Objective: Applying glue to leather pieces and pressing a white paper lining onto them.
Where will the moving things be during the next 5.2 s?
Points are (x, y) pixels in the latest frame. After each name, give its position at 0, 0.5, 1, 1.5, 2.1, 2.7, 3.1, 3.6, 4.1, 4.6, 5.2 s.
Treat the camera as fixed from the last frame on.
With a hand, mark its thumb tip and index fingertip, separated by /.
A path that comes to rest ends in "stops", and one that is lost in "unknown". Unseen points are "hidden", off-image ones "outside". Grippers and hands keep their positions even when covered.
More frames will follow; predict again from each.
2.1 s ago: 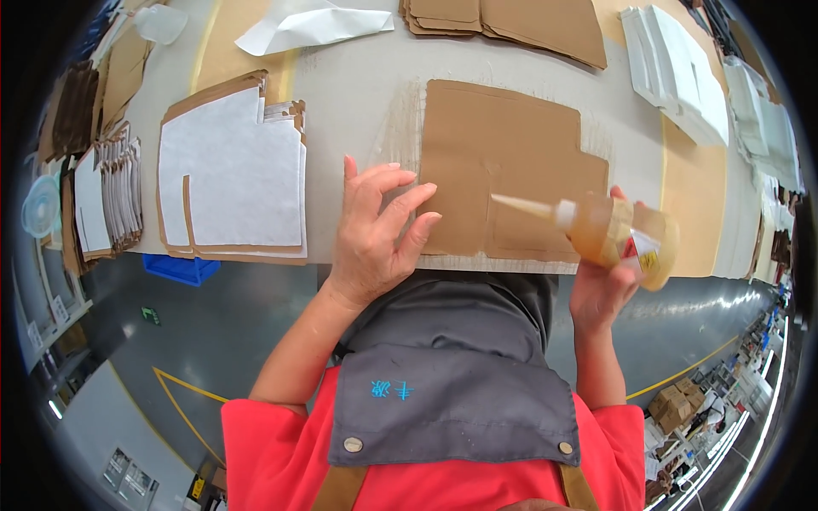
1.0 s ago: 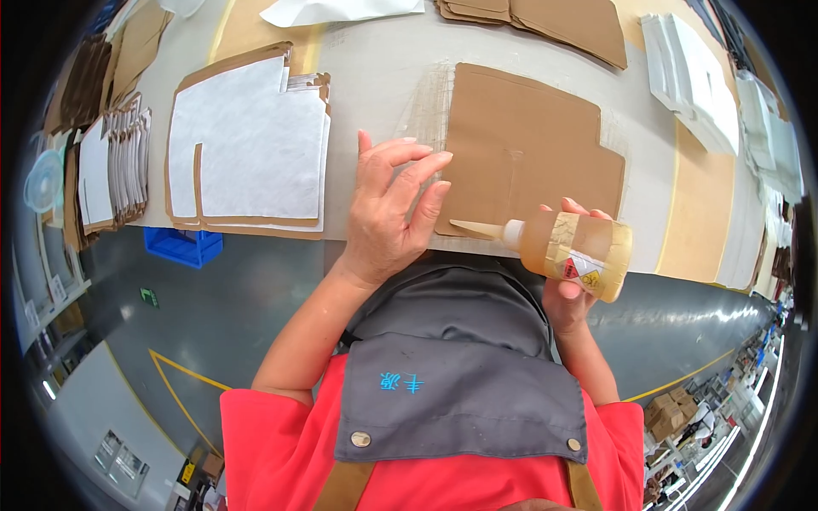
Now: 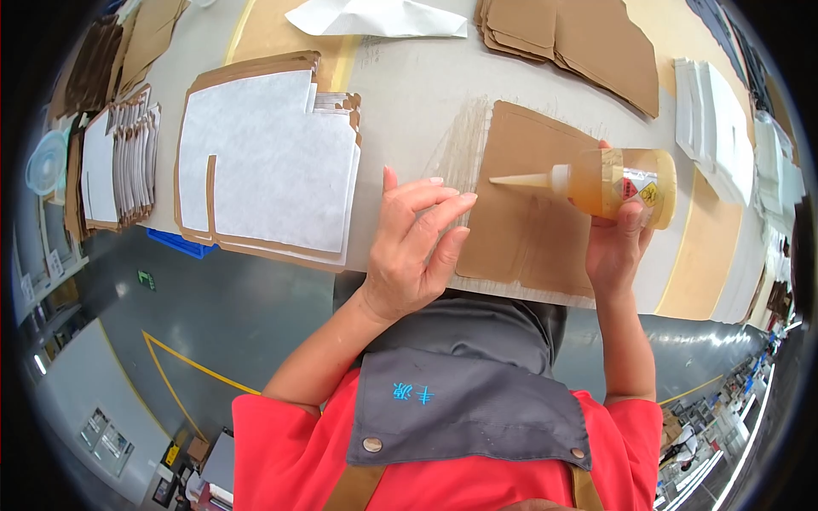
glue squeeze bottle: (617, 185) (584, 264) (668, 284) (711, 275) stops
white slotted paper sheet: (726, 128) (726, 128) (726, 128) (726, 128) (711, 135) (712, 125) (712, 126) (724, 126) (722, 123) (752, 162) hidden
left hand: (460, 226)/(469, 202) (455, 218)/(467, 197) (450, 214)/(465, 196) (459, 230)/(475, 212) (666, 132)/(660, 125) (690, 112)/(698, 109) (678, 106)/(701, 110) (690, 106)/(719, 113) (686, 109)/(706, 114) (683, 105)/(702, 115) (747, 138)/(735, 122)
right hand: (639, 205)/(635, 151) (592, 307)/(605, 214) (693, 320)/(685, 256) (722, 247)/(740, 246) (706, 110)/(713, 118) (713, 115)/(713, 122) (717, 114)/(712, 120) (732, 120)/(725, 122) (743, 127)/(734, 122) (782, 214)/(777, 185) unknown

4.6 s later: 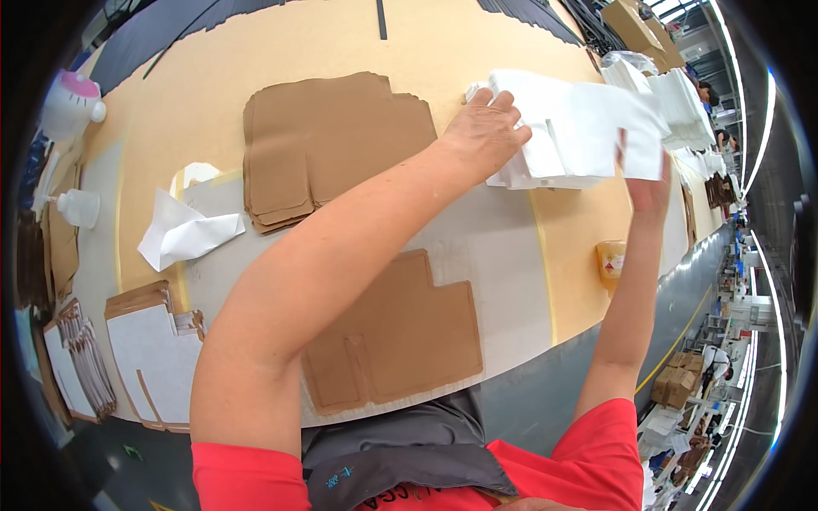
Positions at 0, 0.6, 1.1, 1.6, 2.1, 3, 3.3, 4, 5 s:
white slotted paper sheet: (611, 128) (680, 200) (379, 358) (384, 362) (394, 334) (397, 331) (393, 327) stops
left hand: (496, 138)/(524, 131) (536, 146)/(533, 128) (319, 346)/(403, 293) (308, 365)/(331, 346) (332, 333)/(332, 305) (330, 331)/(320, 295) (333, 334)/(314, 292) (340, 339)/(323, 302) (338, 365)/(315, 314)
right hand: (668, 151)/(649, 128) (706, 217)/(686, 178) (516, 330)/(461, 306) (464, 362)/(456, 339) (471, 327)/(469, 306) (470, 326)/(468, 298) (472, 323)/(470, 298) (476, 322)/(474, 296) (467, 330)/(478, 298)

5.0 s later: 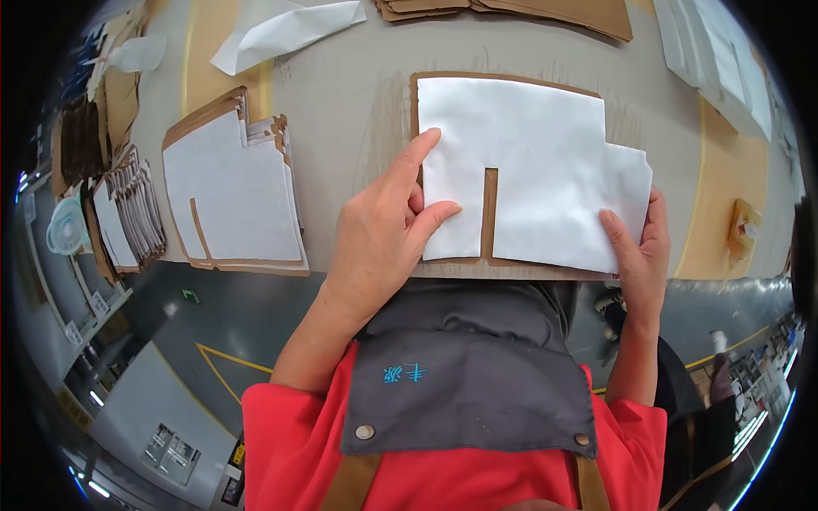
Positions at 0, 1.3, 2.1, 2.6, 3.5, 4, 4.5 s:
white slotted paper sheet: (527, 174) (520, 149) (522, 165) stops
left hand: (448, 208)/(433, 137) (560, 229)/(592, 183) (585, 248)/(624, 197) (450, 199)/(476, 138) (442, 276)/(471, 234) (425, 263)/(456, 248) (388, 268)/(423, 251)
right hand: (607, 211)/(624, 180) (610, 228)/(643, 195) (644, 230)/(676, 211) (506, 278)/(525, 197) (507, 298)/(499, 226) (504, 309)/(508, 223) (476, 317)/(470, 241)

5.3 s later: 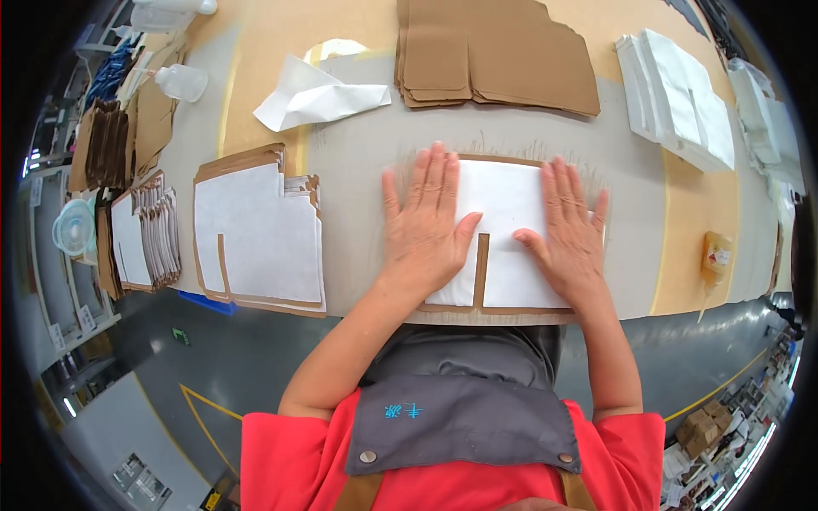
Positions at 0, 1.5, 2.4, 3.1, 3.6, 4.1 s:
white slotted paper sheet: (505, 230) (504, 239) (543, 297) (700, 296) (666, 232) (666, 232)
left hand: (475, 218)/(454, 160) (454, 214)/(437, 174) (410, 205)/(448, 195) (415, 246)/(456, 238) (422, 304)/(451, 295) (385, 294)/(418, 284)
right hand: (511, 238)/(547, 171) (491, 184)/(486, 179) (566, 327)/(566, 334) (749, 270)/(750, 256) (673, 218)/(681, 188) (463, 341)/(454, 294)

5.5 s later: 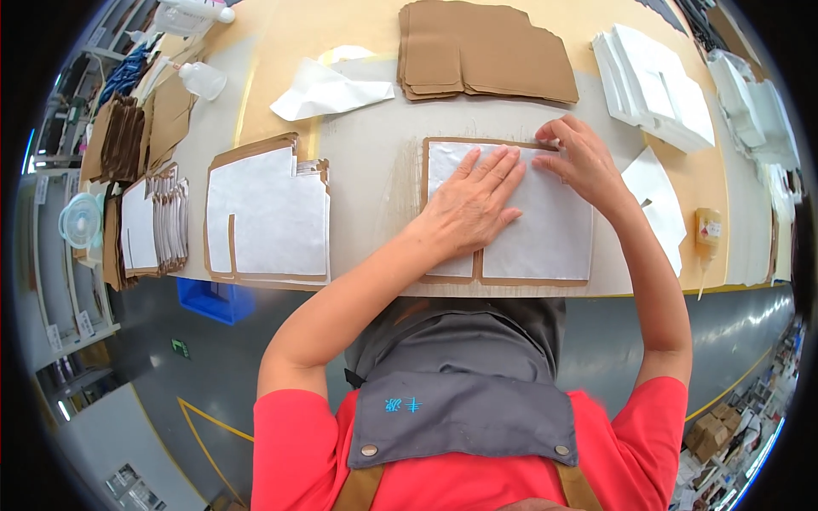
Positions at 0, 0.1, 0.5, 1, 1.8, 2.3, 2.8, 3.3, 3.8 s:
brown notched leather piece: (479, 261) (479, 261) (510, 136) (480, 218) (233, 226) stops
white slotted paper lining: (521, 215) (521, 215) (522, 211) (508, 206) (270, 210) stops
brown notched leather piece: (486, 51) (486, 51) (486, 51) (486, 51) (486, 51) (482, 39) (523, 3) (499, 182) (502, 217)
left hand: (510, 209)/(520, 166) (489, 190)/(482, 140) (504, 263)/(505, 199) (536, 314)/(548, 274) (203, 222)/(189, 208) (333, 101)/(331, 85) outside (438, 164)/(437, 131) (436, 223)/(438, 182)
right hand: (540, 155)/(546, 137) (538, 158)/(550, 141) (536, 164)/(556, 157) (567, 175)/(588, 166) (364, 99)/(372, 88) (458, 73)/(461, 75) (576, 47)/(598, 31) (588, 183)/(579, 172) (572, 209)/(576, 199)

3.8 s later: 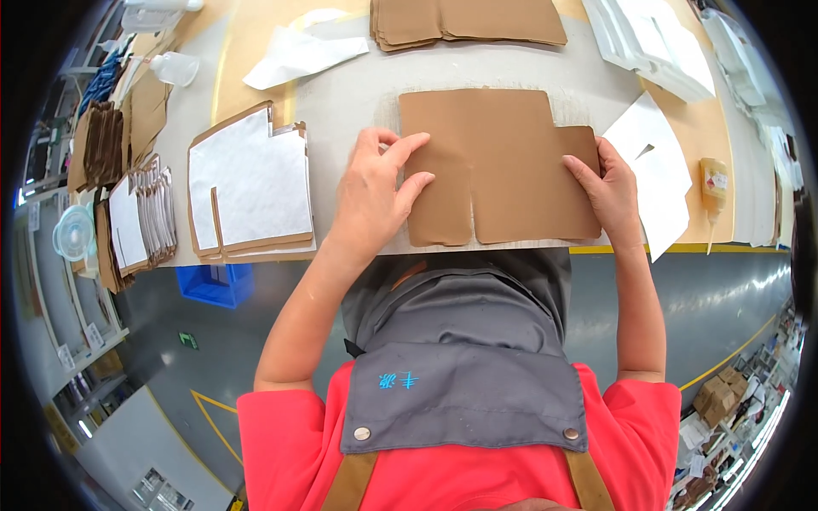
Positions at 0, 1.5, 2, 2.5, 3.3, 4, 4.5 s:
glue squeeze bottle: (713, 184) (670, 145) (501, 135) (490, 143) (607, 161) (643, 189) (666, 203)
left hand: (424, 177)/(423, 134) (469, 256)/(473, 195) (433, 207)/(429, 181) (436, 211)/(431, 184) (425, 211)/(422, 187) unknown
right hand: (570, 157)/(574, 148) (692, 186)/(678, 134) (483, 212)/(526, 100) (478, 217)/(512, 108) (573, 226)/(631, 145) (629, 223)/(667, 170) (660, 228)/(686, 190)

